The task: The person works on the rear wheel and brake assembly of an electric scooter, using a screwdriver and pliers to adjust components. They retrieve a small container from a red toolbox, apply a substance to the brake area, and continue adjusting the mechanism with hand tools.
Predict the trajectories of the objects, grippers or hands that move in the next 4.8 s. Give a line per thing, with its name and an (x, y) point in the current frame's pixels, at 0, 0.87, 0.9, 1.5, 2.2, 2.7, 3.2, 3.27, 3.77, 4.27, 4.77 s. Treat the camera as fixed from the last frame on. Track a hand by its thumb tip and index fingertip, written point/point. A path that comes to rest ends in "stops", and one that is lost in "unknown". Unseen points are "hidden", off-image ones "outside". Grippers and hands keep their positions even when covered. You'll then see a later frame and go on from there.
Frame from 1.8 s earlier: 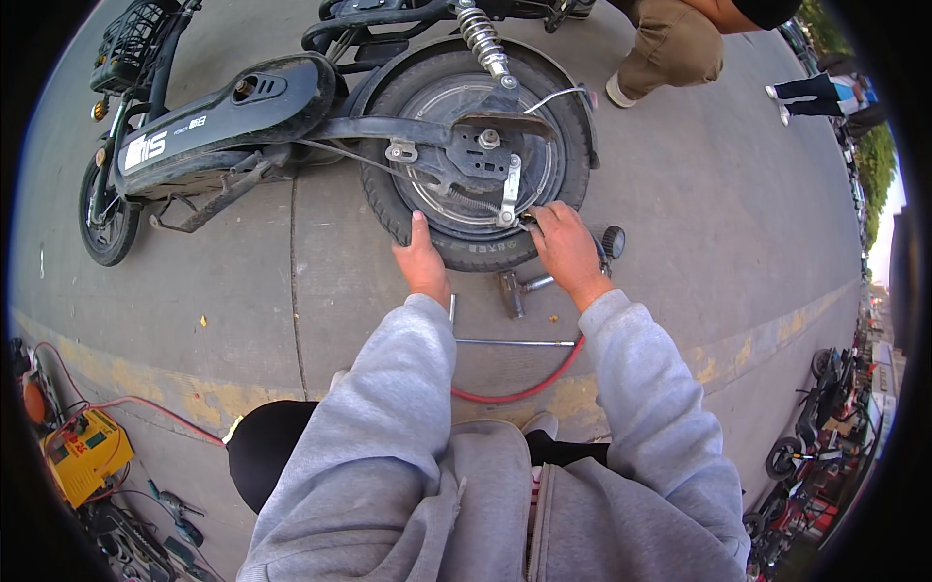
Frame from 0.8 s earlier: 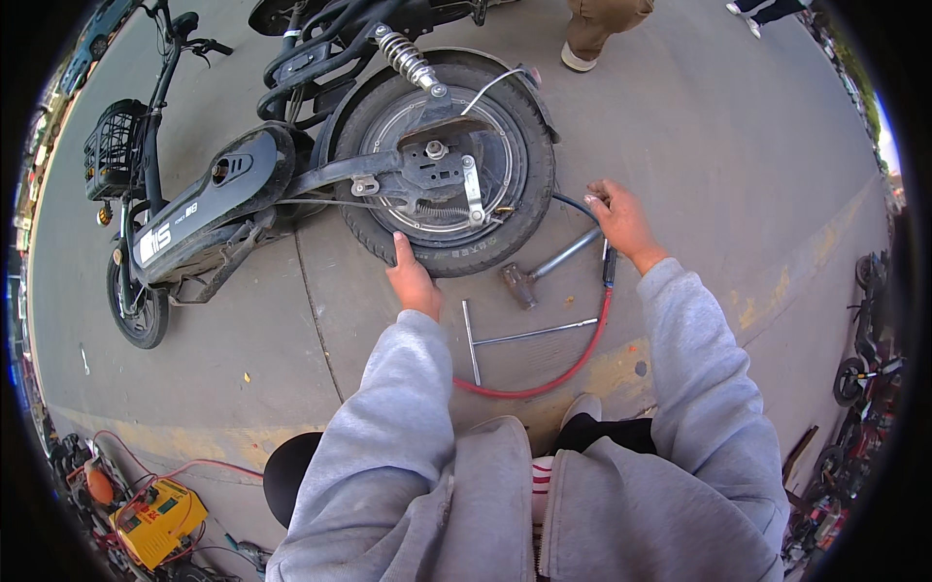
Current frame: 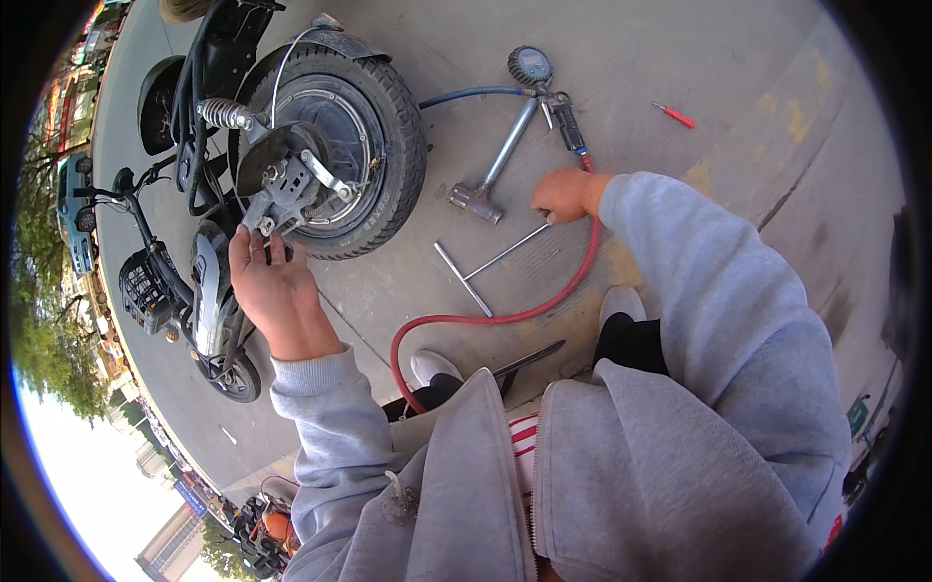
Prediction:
small red-handled screwdriver: (676, 115) (676, 115) (676, 115) (676, 115) (624, 73) (387, 133) (392, 145) (395, 145) (387, 149) stops
left hand: (238, 232)/(247, 221) (345, 307)/(356, 289) (345, 307)/(356, 288) (358, 292)/(371, 272) (403, 241)/(360, 215) (407, 235)/(372, 210) stops
right hand: (554, 221)/(548, 214) (503, 123)/(501, 137) (505, 122)/(502, 134) (642, 185)/(643, 171) (618, 76)/(624, 77) (402, 131)/(407, 122) (410, 141)/(417, 132) (411, 143)/(418, 134) (398, 148)/(407, 137) (394, 144)/(424, 137) (394, 150)/(428, 140)

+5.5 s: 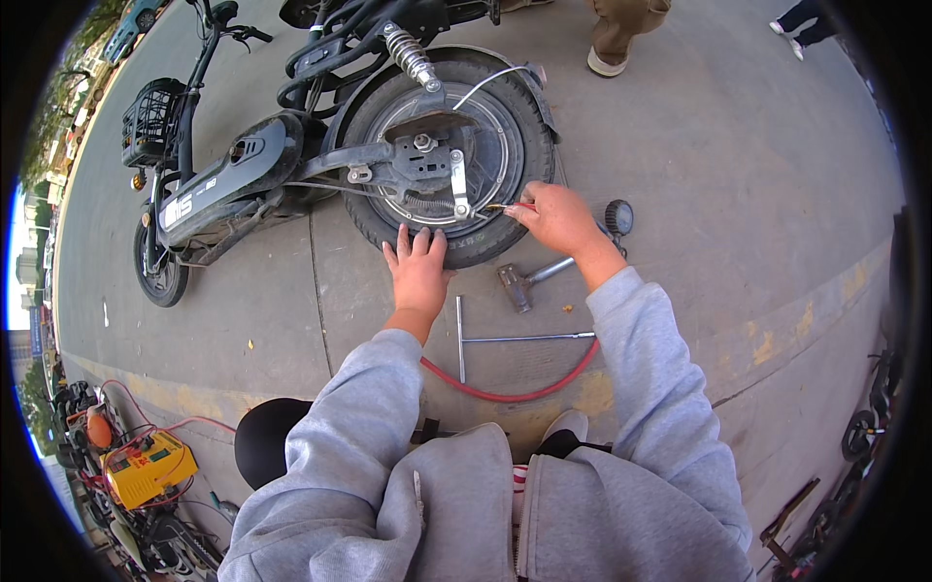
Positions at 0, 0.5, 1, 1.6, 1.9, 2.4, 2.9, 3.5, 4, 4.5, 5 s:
small red-handled screwdriver: (514, 207) (518, 206) (519, 204) (504, 200) (507, 194) (508, 197) (502, 195) (494, 192) (515, 191) stops
left hand: (448, 276)/(439, 233) (450, 276)/(439, 233) (466, 244)/(454, 216) (480, 205)/(480, 200) (482, 200)/(483, 199) (481, 204)/(481, 195) (478, 200)/(478, 194) stops
right hand: (509, 209)/(529, 211) (512, 215)/(535, 209) (515, 208)/(535, 207) (523, 204)/(523, 202) (528, 198)/(524, 191) (526, 196)/(531, 187) (521, 191)/(523, 186) (513, 187)/(517, 179) (518, 189)/(524, 184) (520, 180)/(520, 181) (517, 179)/(520, 180)

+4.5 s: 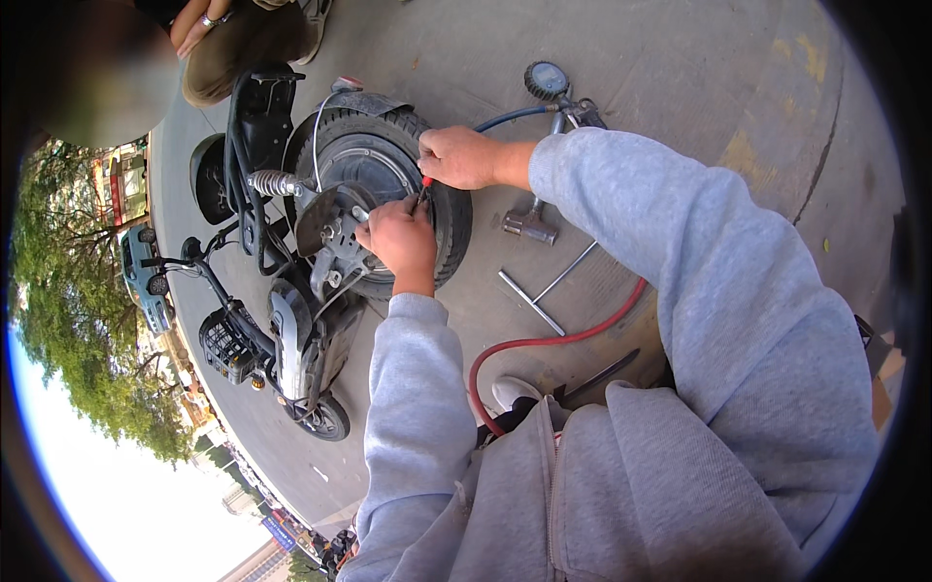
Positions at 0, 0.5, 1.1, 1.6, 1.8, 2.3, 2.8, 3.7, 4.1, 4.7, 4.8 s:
small red-handled screwdriver: (427, 182) (426, 185) (427, 187) (420, 193) (418, 192) (420, 190) (420, 189) (623, 85) (650, 103) (689, 134) (689, 134)
right hand: (424, 162)/(430, 159) (416, 169)/(424, 162) (432, 182)/(425, 169) (432, 182)/(427, 173) (431, 179)/(423, 175) (436, 175)/(428, 174) (444, 172)/(430, 171) (624, 90)/(626, 82) (670, 107)/(661, 83) (474, 202)/(431, 173) (470, 194)/(433, 167)

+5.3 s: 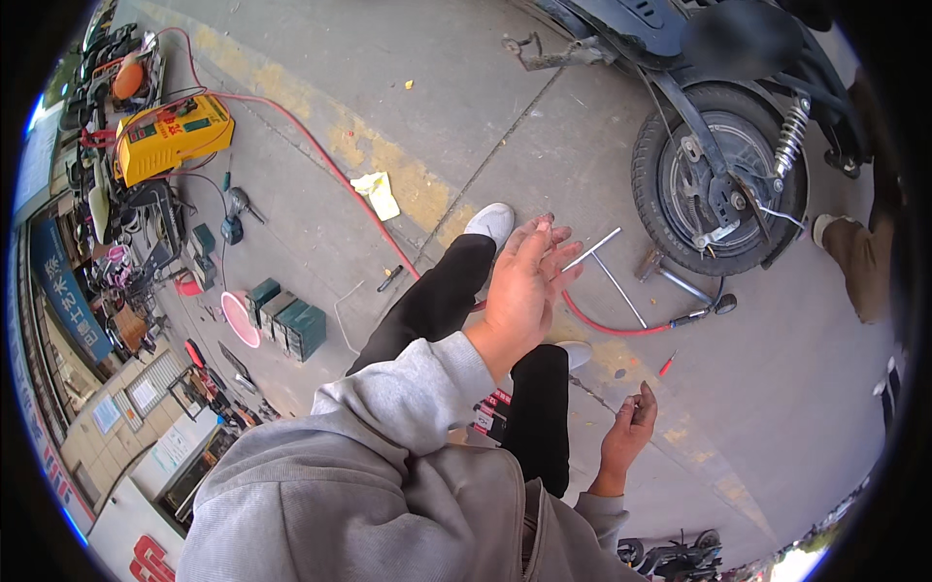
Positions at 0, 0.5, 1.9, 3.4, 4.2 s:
left hand: (540, 225)/(551, 221) (183, 412)/(193, 402) (164, 459)/(166, 454) (166, 437)/(167, 436) (169, 419)/(170, 418)
right hand: (633, 401)/(648, 382) (733, 392)/(754, 323) (79, 254)/(82, 249) (116, 355)/(116, 354) (130, 370)/(131, 370)

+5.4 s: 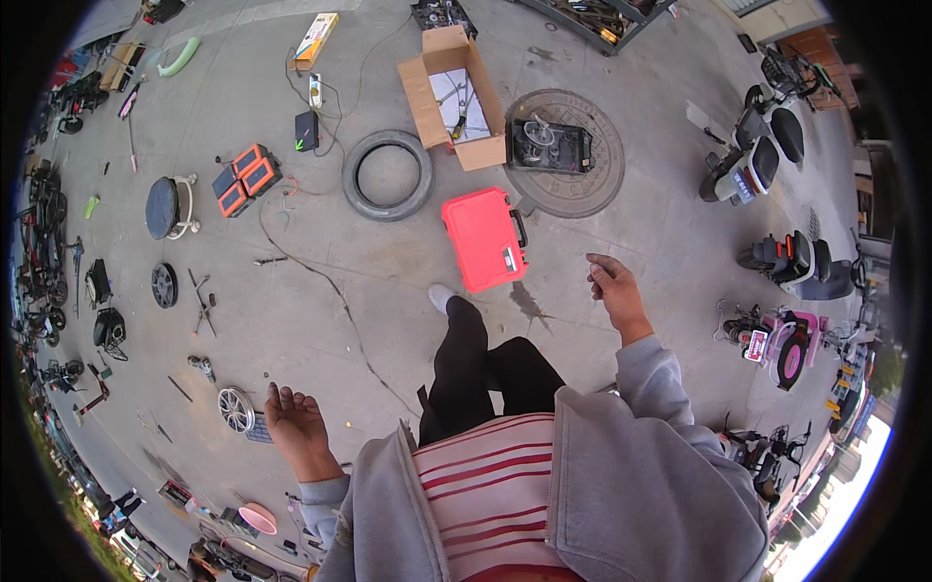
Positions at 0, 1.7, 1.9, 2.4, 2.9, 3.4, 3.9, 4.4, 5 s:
clear plastic jar with green label: hidden (490, 207) (490, 211) (476, 235) (343, 384) (250, 444) (176, 523) (135, 513) (129, 514)
left hand: (267, 394)/(271, 382) (442, 289)/(425, 289) (461, 296)/(445, 295) (474, 353)/(460, 356) (465, 525)/(459, 525) outside outside outside outside
right hand: (595, 269)/(588, 260) (497, 231)/(493, 217) (498, 219)/(486, 198) (493, 248)/(475, 215) (366, 394)/(330, 360) (257, 455)/(237, 430) (178, 529)/(166, 513) (125, 513)/(128, 512) (122, 514)/(125, 513)

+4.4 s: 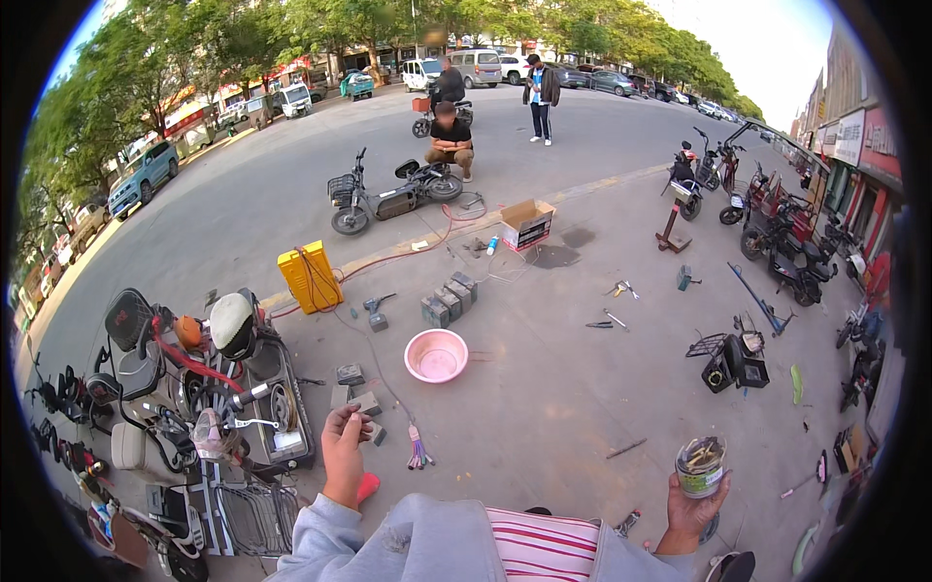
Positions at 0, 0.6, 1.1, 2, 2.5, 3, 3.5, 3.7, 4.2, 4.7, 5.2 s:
clear plastic jar with green label: (700, 467) (636, 244) (583, 177) (517, 145) (498, 146) (487, 145) (462, 152) (454, 156) (448, 177) (469, 202) (541, 306)
left hand: (353, 415)/(356, 408) (441, 247)/(441, 247) (449, 163)/(448, 164) (419, 141)/(417, 143) (415, 143)/(412, 146) (447, 145)/(445, 149) (474, 163)/(476, 172) (487, 165)/(489, 175) (565, 170)/(570, 177) (561, 205)/(561, 219) (564, 313)/(534, 333)
right hand: (730, 479)/(718, 457) (651, 236)/(641, 236) (592, 168)/(585, 172) (520, 137)/(517, 142) (501, 140)/(499, 144) (484, 139)/(484, 145) (458, 148)/(458, 154) (449, 152)/(449, 158) (440, 175)/(441, 182) (471, 200)/(457, 215) (490, 290)/(485, 320)

